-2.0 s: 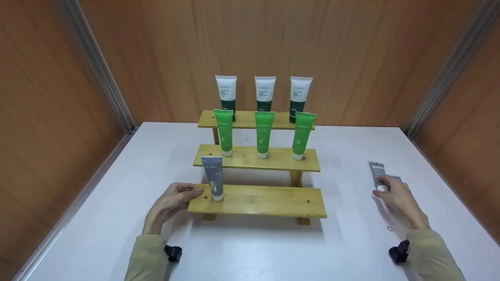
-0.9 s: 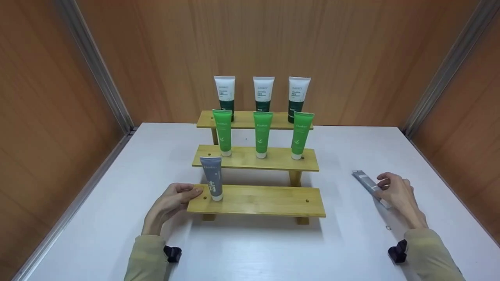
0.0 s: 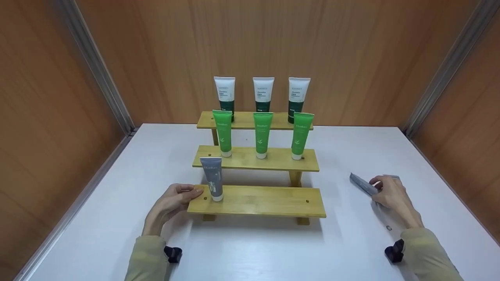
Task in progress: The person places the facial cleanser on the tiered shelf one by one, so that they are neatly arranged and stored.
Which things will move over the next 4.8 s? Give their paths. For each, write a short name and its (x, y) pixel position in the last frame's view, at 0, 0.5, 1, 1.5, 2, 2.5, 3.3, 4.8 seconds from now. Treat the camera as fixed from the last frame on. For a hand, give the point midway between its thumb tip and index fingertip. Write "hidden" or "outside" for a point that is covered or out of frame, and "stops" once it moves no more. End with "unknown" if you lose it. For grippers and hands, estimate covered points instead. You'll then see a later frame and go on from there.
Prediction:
gray facial cleanser tube with white cap: (367, 188) (360, 181) (355, 176) (347, 171) (339, 169) (328, 169) (300, 173) (262, 180)
right hand: (370, 191) (360, 185) (353, 177) (346, 172) (337, 170) (325, 170) (295, 175) (258, 180)

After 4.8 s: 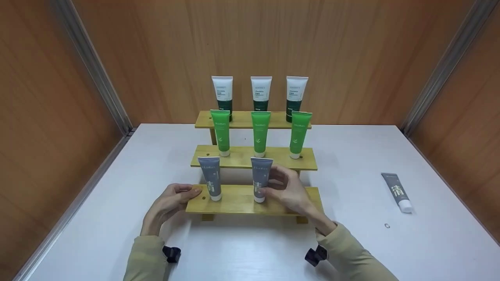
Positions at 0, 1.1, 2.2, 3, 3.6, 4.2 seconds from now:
right hand: (257, 179) (258, 180) (273, 179) (297, 174) (319, 172) (336, 174)

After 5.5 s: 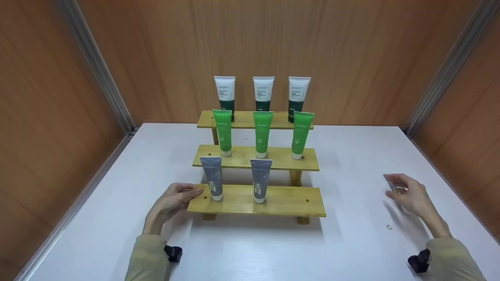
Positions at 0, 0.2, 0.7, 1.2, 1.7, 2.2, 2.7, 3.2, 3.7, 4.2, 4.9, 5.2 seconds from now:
gray facial cleanser tube with white cap: (399, 190) (399, 190) (399, 193) (397, 199) (393, 198) (392, 197) (385, 192) (377, 187) (370, 185) (354, 177) (335, 178) (326, 177)
right hand: (383, 185) (388, 188) (390, 192) (392, 193) (394, 196) (392, 195) (385, 192) (376, 188) (368, 185) (355, 181) (332, 179) (323, 179)

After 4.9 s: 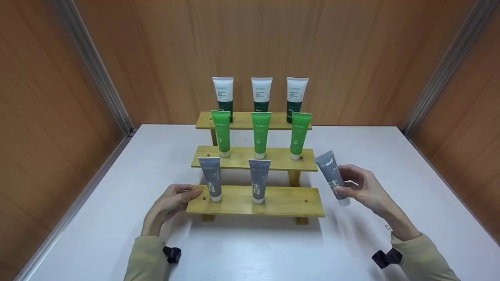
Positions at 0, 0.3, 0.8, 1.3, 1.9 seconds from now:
gray facial cleanser tube with white cap: (334, 178) (325, 177) (313, 177) (305, 179) (303, 181)
right hand: (330, 180) (321, 180) (307, 179) (299, 180) (296, 182)

